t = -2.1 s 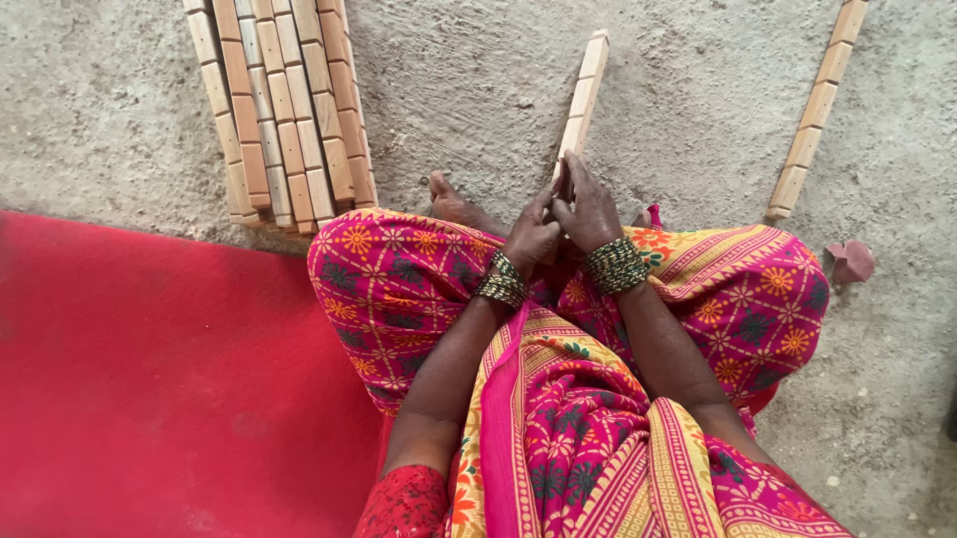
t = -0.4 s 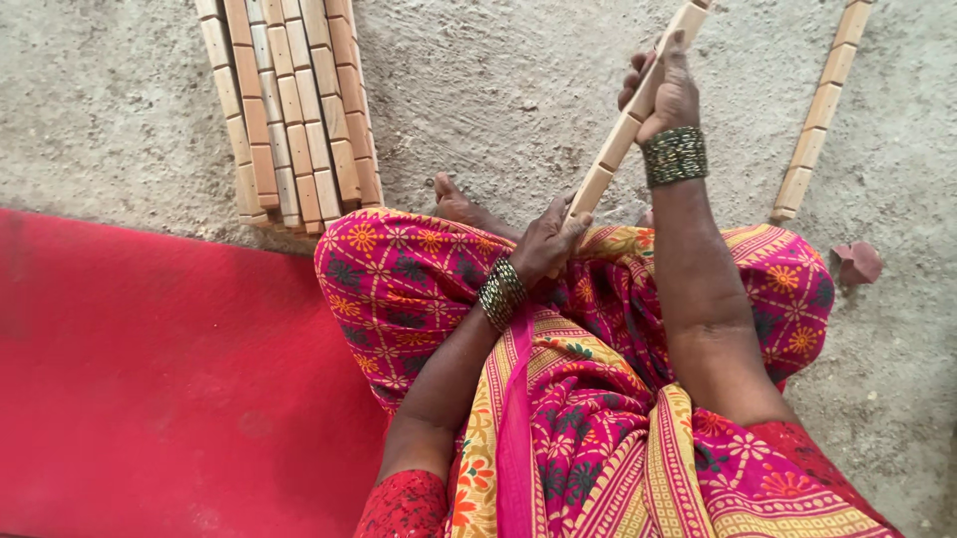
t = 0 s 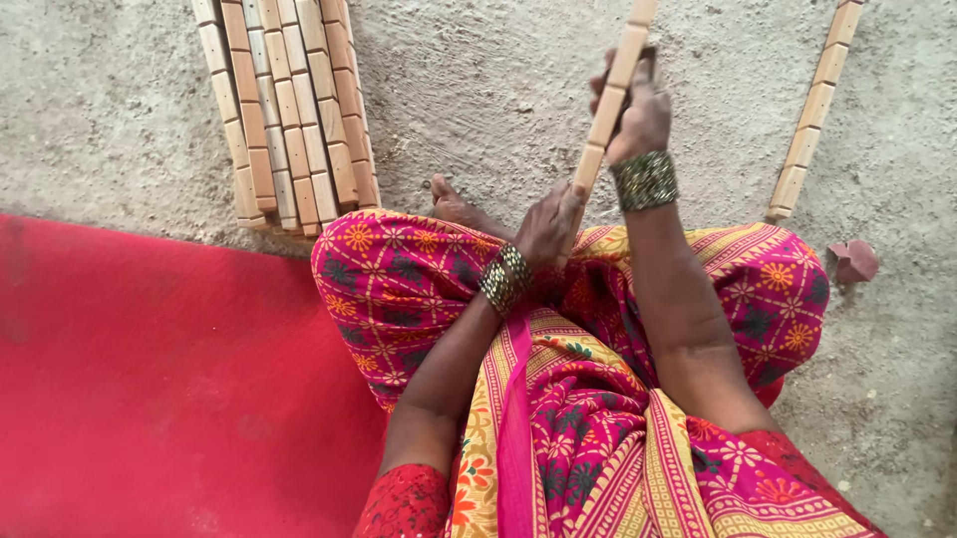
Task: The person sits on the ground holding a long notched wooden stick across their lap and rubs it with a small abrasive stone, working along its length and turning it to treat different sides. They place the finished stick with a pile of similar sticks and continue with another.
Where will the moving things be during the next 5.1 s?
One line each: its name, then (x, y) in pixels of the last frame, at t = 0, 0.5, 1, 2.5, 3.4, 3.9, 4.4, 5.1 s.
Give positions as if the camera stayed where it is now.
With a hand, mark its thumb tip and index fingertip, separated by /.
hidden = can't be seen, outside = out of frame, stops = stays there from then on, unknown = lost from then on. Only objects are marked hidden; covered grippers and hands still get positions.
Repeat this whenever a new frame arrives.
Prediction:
notched wooden stick: (606, 120) (551, 84) (555, 101) (603, 106) (604, 172) (596, 180) (587, 155) (586, 95)
small reddish abrasive piece: (646, 57) (563, 117) (547, 157) hidden (682, 40) (682, 64) (647, 77) (594, 97)
left hand: (571, 189)/(575, 203) (531, 122)/(558, 148) (559, 154)/(562, 154) (573, 190)/(572, 170) (590, 189)/(605, 166) (595, 198)/(598, 169) (577, 172)/(584, 147) (568, 144)/(565, 113)
right hand: (652, 60)/(625, 50) (569, 126)/(566, 98) (547, 177)/(553, 142) (602, 155)/(620, 112) (705, 57)/(706, 32) (685, 64)/(698, 38) (625, 100)/(640, 66) (594, 116)/(600, 78)

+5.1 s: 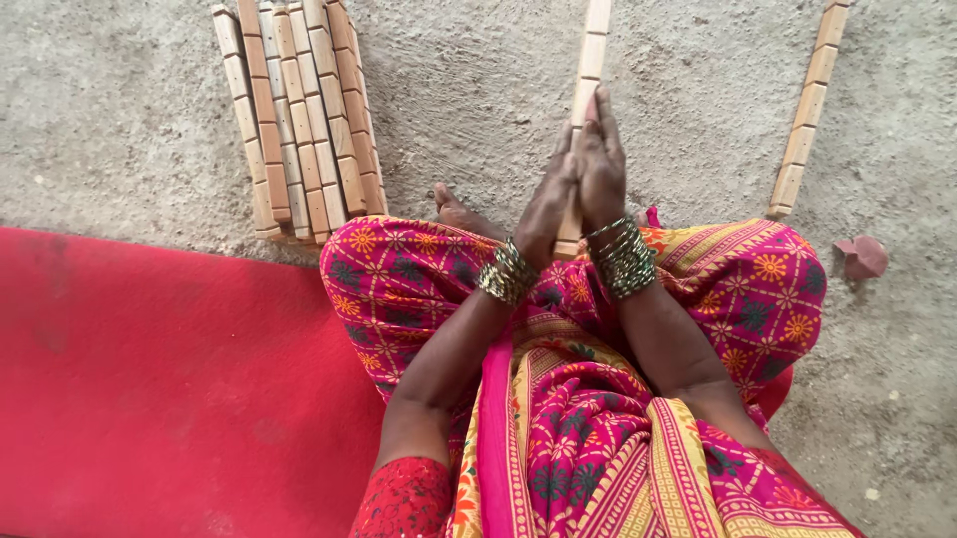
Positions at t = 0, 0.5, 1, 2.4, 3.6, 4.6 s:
notched wooden stick: (585, 108) (547, 103) (534, 74) (506, 95) (566, 109) (567, 129)
small reddish abrasive piece: (592, 109) (579, 148) (565, 188) (568, 195) hidden hidden
left hand: (569, 155)/(566, 126) (542, 146)/(533, 110) (559, 119)/(535, 79) (529, 114)/(522, 108) (562, 158)/(571, 135) (567, 137)/(572, 128)
right hand: (593, 127)/(598, 92) (566, 188)/(563, 156) (559, 195)/(565, 155) (567, 201)/(566, 164) (579, 181)/(587, 141) (585, 167)/(582, 135)

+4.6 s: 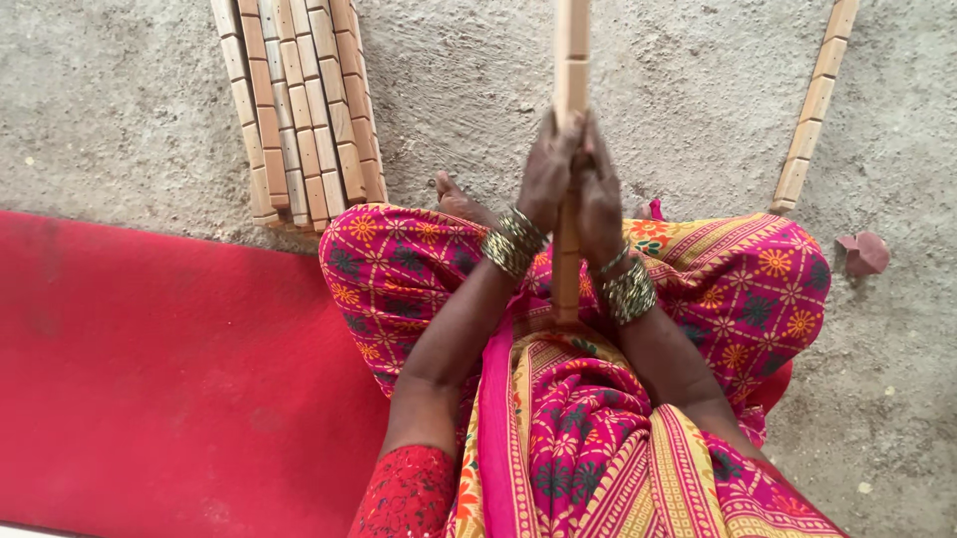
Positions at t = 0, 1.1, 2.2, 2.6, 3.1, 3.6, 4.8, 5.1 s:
notched wooden stick: (570, 120) (562, 189) (552, 189) (560, 182) (559, 181) (560, 175) (572, 206) (616, 153)
small reddish abrasive piece: hidden hidden hidden (592, 95) (562, 148) hidden (591, 116) (662, 49)
left hand: (570, 127)/(575, 118) (577, 191)/(577, 162) (564, 184)/(568, 155) (569, 199)/(566, 158) (569, 217)/(559, 177) (551, 212)/(539, 173) (558, 174)/(590, 203) (593, 224)/(593, 213)
right hand: (588, 158)/(586, 126) (560, 135)/(553, 119) (561, 162)/(558, 164) (596, 93)/(593, 95) (572, 141)/(572, 134) (574, 138)/(576, 135) (584, 119)/(594, 80) (660, 44)/(686, 5)

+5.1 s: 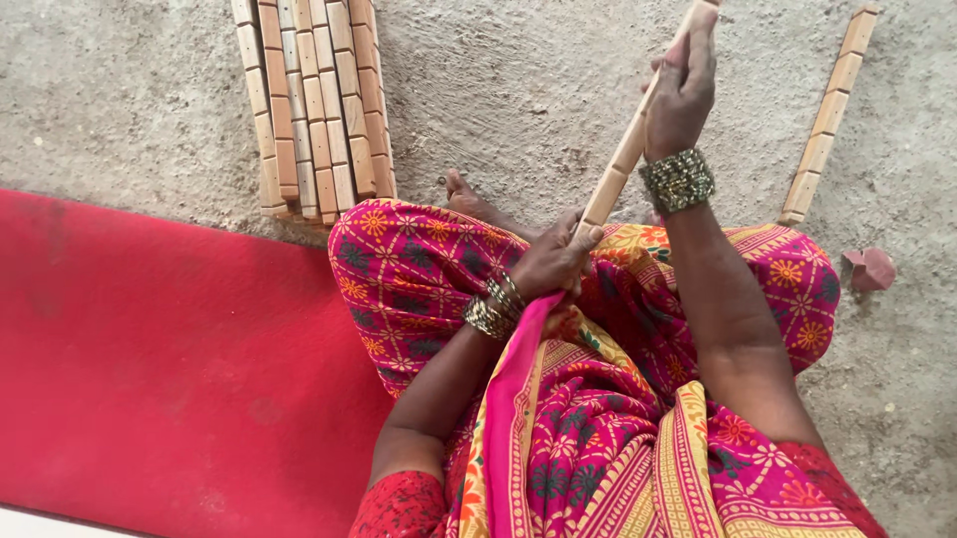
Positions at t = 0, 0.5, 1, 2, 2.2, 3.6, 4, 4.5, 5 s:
notched wooden stick: (625, 158) (561, 127) (569, 120) (580, 135) (578, 131) (550, 124) (613, 141) (639, 158) (620, 171)
small reddish abrasive piece: (676, 57) (605, 116) (529, 180) (581, 138) (570, 150) hidden (621, 104) hidden hidden
left hand: (600, 229)/(600, 218) (501, 160)/(555, 182) (493, 165)/(554, 177) (559, 191)/(550, 185) (566, 173)/(566, 183) (543, 181)/(558, 180) (576, 215)/(584, 208) (565, 219)/(608, 237) (578, 228)/(584, 248)
right hand: (674, 52)/(702, 14) (560, 210)/(536, 190) (553, 226)/(532, 208) (590, 159)/(576, 130) (570, 157)/(561, 142) (545, 198)/(546, 157) (623, 88)/(650, 52) (750, 57)/(707, 37) (677, 87)/(649, 97)

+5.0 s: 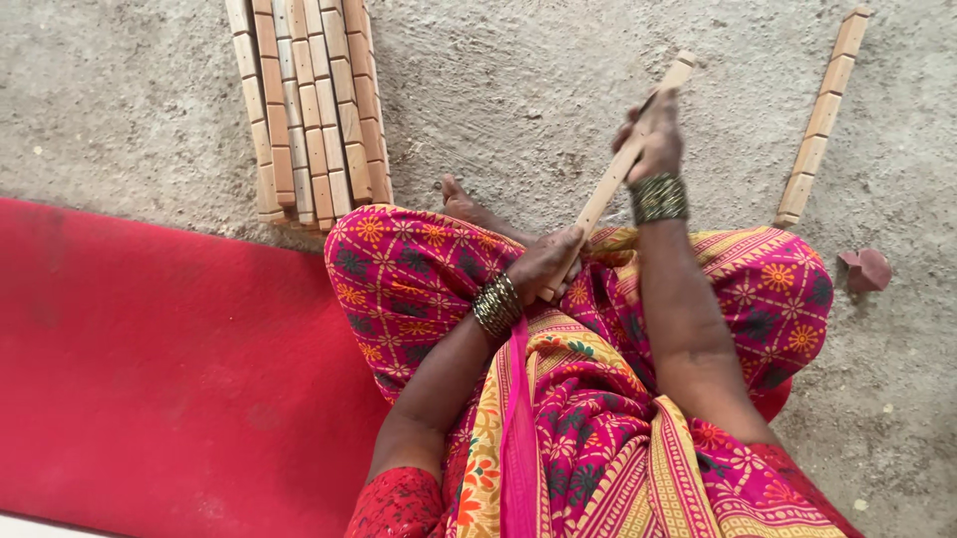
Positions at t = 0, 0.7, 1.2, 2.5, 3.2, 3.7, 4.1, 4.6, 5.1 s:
notched wooden stick: (616, 173) (577, 185) (610, 208) (535, 101) (545, 115) (611, 187) (592, 192) (337, 76) (271, 93)
small reddish abrasive piece: hidden hidden hidden hidden (575, 177) (641, 102) (648, 121) (654, 142) (646, 148)
left hand: (575, 231)/(582, 251) (558, 213)/(565, 239) (559, 256)/(579, 284) (547, 150)/(544, 137) (529, 145)/(541, 162) (601, 243)/(592, 184) (572, 257)/(566, 202) (342, 110)/(323, 68) (287, 141)/(261, 103)
right hand: (672, 90)/(645, 100) (586, 147)/(563, 160) (715, 75)/(680, 85) (560, 194)/(557, 162) (590, 192)/(586, 158) (635, 90)/(639, 70) (632, 131)/(636, 105) (656, 145)/(654, 127) (652, 153)/(651, 135)

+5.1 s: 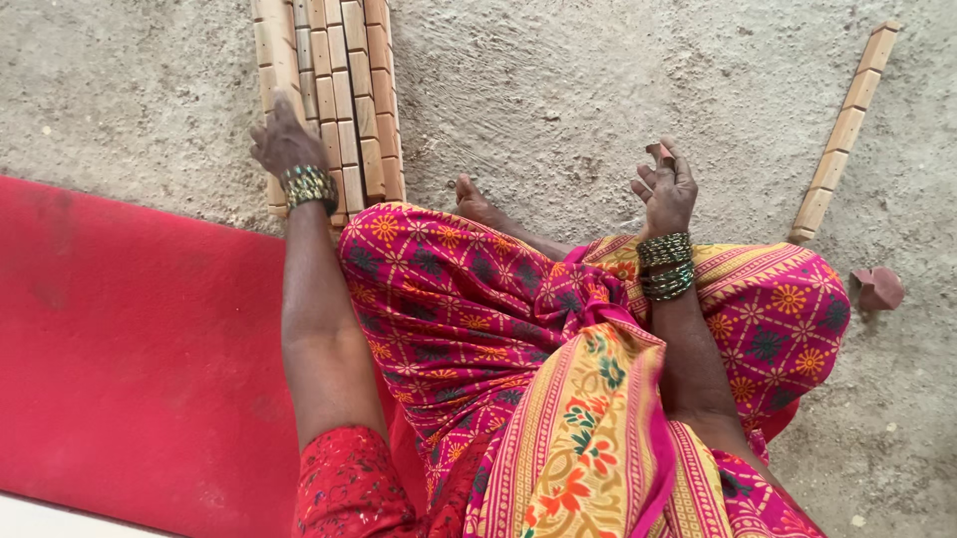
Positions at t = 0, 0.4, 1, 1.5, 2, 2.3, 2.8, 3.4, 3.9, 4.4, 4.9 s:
notched wooden stick: (846, 130) (846, 130) (846, 130) (846, 130) (817, 147) (824, 129) (803, 64) (535, 97) (588, 128) stops
small reddish abrasive piece: (659, 152) (655, 152) (641, 164) (781, 195) hidden hidden hidden (585, 214) (639, 134) (539, 181) hidden
left hand: (297, 130)/(272, 90) (296, 143)/(269, 107) (317, 141)/(263, 117) (432, 136)/(409, 97) (416, 152)/(399, 135) (421, 153)/(400, 142) (506, 144)/(501, 130) (548, 164)/(553, 172) (535, 179)/(559, 212) (528, 175)/(568, 196) (518, 168)/(560, 190)
right hand: (666, 158)/(665, 140) (663, 156)/(662, 138) (655, 155)/(648, 143) (838, 176)/(858, 147) (772, 228)/(801, 234) (765, 229)/(778, 234) (793, 136)/(783, 131) (587, 191)/(580, 181) (656, 137)/(653, 114) (561, 209)/(550, 180) (542, 226)/(537, 200)

